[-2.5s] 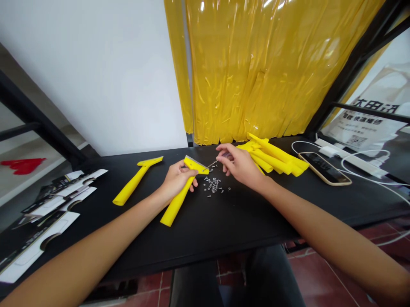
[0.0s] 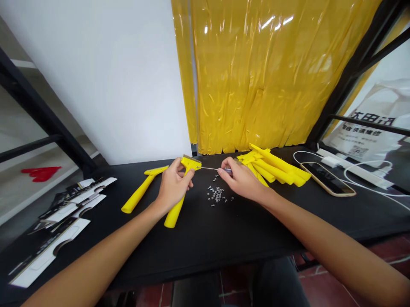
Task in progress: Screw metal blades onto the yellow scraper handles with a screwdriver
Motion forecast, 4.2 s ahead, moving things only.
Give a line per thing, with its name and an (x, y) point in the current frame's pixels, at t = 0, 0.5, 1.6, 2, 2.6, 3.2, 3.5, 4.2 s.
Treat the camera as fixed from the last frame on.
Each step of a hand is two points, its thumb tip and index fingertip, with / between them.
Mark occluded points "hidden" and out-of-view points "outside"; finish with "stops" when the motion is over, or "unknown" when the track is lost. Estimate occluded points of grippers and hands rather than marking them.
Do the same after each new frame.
small screwdriver: (219, 170) (218, 173) (219, 175) (217, 175) (226, 164) (218, 176) (219, 174) (224, 162)
left hand: (196, 172)/(192, 168) (195, 171)/(192, 168) (197, 174)/(195, 169) (197, 173)/(194, 171) (198, 170)/(194, 169) (200, 178)/(198, 178) (203, 182)/(205, 178) (210, 183)/(210, 185)
right hand: (221, 170)/(222, 170) (220, 174)/(222, 176) (218, 175)/(222, 180) (218, 176)/(222, 184) (227, 170)/(228, 170) (218, 179)/(214, 179) (218, 178)/(219, 179) (218, 170)/(218, 170)

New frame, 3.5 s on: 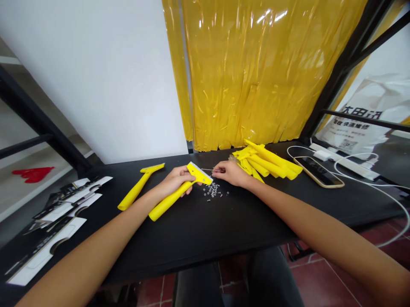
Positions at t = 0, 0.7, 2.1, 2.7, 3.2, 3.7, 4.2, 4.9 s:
yellow scraper with blade: (178, 193) (183, 193) (182, 182) (182, 184) (183, 186) (184, 188) (181, 187) (180, 190)
small screwdriver: (215, 171) (218, 158) (216, 164) (215, 168) (216, 167) (215, 168) (216, 166) (218, 166)
left hand: (198, 178)/(200, 175) (205, 179)/(205, 180) (200, 178)/(202, 173) (201, 179)/(202, 173) (200, 180)/(208, 174) (203, 182)/(209, 177) (198, 179)/(203, 178) (195, 169)/(191, 172)
right hand: (213, 174)/(215, 175) (212, 166)/(213, 166) (206, 177)/(211, 168) (206, 177)/(213, 177) (206, 174)/(212, 174) (208, 173)/(213, 177) (208, 173)/(208, 176) (218, 171)/(215, 172)

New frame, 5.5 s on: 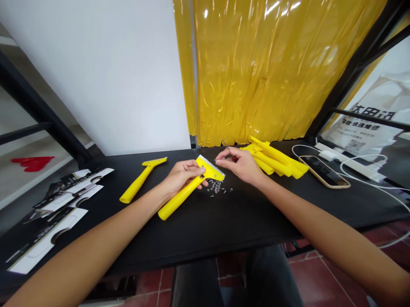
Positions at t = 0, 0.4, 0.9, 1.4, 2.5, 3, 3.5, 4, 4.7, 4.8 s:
yellow scraper with blade: (188, 189) (193, 193) (194, 197) (194, 194) (185, 187) (185, 186) (181, 185) stops
small screwdriver: (225, 159) (219, 165) (220, 161) (221, 153) (219, 160) stops
left hand: (206, 170)/(204, 170) (213, 176)/(209, 175) (216, 178)/(212, 177) (213, 173)/(208, 172) (199, 162)/(194, 162) (197, 161)/(192, 161) (195, 163)/(192, 161) stops
right hand: (217, 162)/(218, 162) (211, 172)/(211, 172) (212, 174)/(215, 170) (216, 159)/(214, 163) (222, 163)/(214, 153) (221, 159)/(221, 167) (218, 164)/(222, 161) (221, 160)/(222, 160) (219, 161)/(220, 158) (220, 159)/(221, 162)

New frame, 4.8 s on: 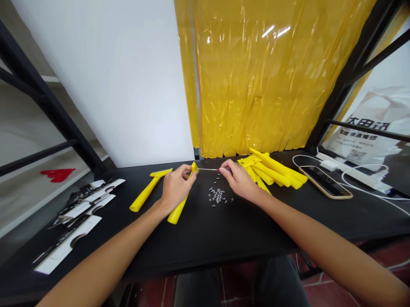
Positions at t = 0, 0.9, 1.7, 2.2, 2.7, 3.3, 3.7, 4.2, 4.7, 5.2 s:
yellow scraper with blade: (183, 194) (182, 194) (183, 194) (181, 197) (180, 193) (160, 191) stops
small screwdriver: (218, 171) (217, 171) (216, 174) (215, 175) (214, 177) (240, 156) (256, 144) (230, 161) (234, 176) (238, 174)
yellow scraper handle: (272, 163) (272, 163) (272, 163) (272, 163) (272, 163) (273, 164) (252, 153) (186, 185) (186, 195) (186, 197)
left hand: (195, 173)/(194, 173) (196, 172)/(194, 171) (194, 171)/(192, 166) (195, 172)/(196, 167) (194, 171)/(195, 164) (175, 173)/(170, 164) (189, 168)/(189, 162) (192, 164)/(196, 168) (203, 177)/(204, 184) (205, 179)/(206, 187)
right hand: (221, 170)/(221, 172) (219, 171)/(219, 177) (217, 174)/(220, 184) (216, 176)/(218, 184) (216, 173)/(219, 184) (261, 161)/(272, 161) (249, 147)/(245, 155) (223, 165)/(218, 174) (232, 179)/(239, 178) (239, 174)/(237, 174)

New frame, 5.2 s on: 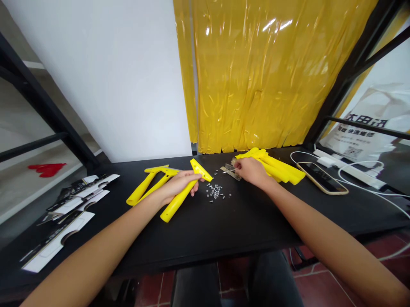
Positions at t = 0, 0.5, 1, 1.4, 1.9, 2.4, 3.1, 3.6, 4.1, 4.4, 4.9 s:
small screwdriver: (236, 169) (224, 168) (218, 174) (217, 174) (216, 171) (216, 172) (223, 166) (228, 161) (218, 170) (218, 170) (217, 178)
yellow scraper handle: (183, 192) (185, 197) (184, 201) (184, 200) (183, 200) (182, 200) (177, 198) (177, 200) (178, 200) stops
metal scraper blade: (236, 167) (207, 173) (208, 175) (206, 173) (209, 179) (208, 180) (201, 175) (204, 176) (202, 175) (201, 172) (206, 178)
yellow blade clamp plate: hidden hidden hidden hidden hidden hidden hidden (216, 170) (208, 177) (207, 177) (204, 184)
left hand: (203, 174)/(204, 182) (209, 182)/(207, 185) (211, 179)/(204, 192) (211, 179)/(204, 191) (212, 185)/(203, 193) (210, 186)/(201, 195) (204, 179)/(195, 189) (206, 181)/(198, 191) (205, 184)/(200, 192) (204, 175)/(198, 189) (201, 168)/(201, 192)
right hand: (237, 170)/(235, 170) (210, 178)/(211, 176) (209, 176)/(213, 178) (210, 179)/(214, 181) (207, 181)/(215, 182) (206, 183)/(215, 184) (242, 170)/(249, 168) (218, 171)/(218, 170) (209, 180)/(210, 179) (209, 179)/(208, 176) (207, 184)/(205, 182)

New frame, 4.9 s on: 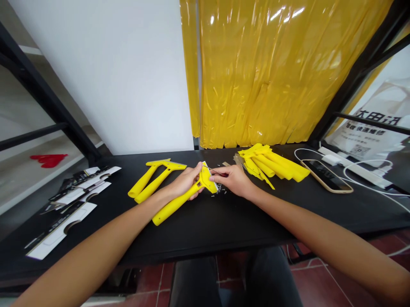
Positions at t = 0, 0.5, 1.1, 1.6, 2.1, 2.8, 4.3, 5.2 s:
small screwdriver: (220, 173) (217, 170) (216, 170) (227, 170) (227, 160) (221, 172) (231, 178) (219, 174)
yellow scraper handle: (181, 197) (181, 198) (181, 195) (179, 190) (181, 188) (187, 197) (182, 189) (186, 197)
metal scraper blade: (208, 173) (212, 176) (212, 177) (205, 169) (206, 164) (207, 163) (203, 163) (209, 167)
yellow blade clamp plate: (206, 178) (208, 180) (207, 179) (200, 170) (202, 166) (204, 166) (200, 166) (206, 170)
left hand: (203, 163)/(203, 186) (213, 184)/(206, 189) (211, 185)/(207, 188) (204, 175)/(197, 181) (207, 171)/(199, 178) (212, 172)/(206, 175) (204, 169)/(197, 173) (213, 175)/(208, 180)
right hand: (210, 179)/(207, 176) (208, 184)/(212, 181) (208, 183)/(211, 182) (226, 182)/(224, 178) (218, 170)/(218, 170) (209, 174)/(211, 175) (234, 192)/(231, 191) (213, 180)/(211, 182)

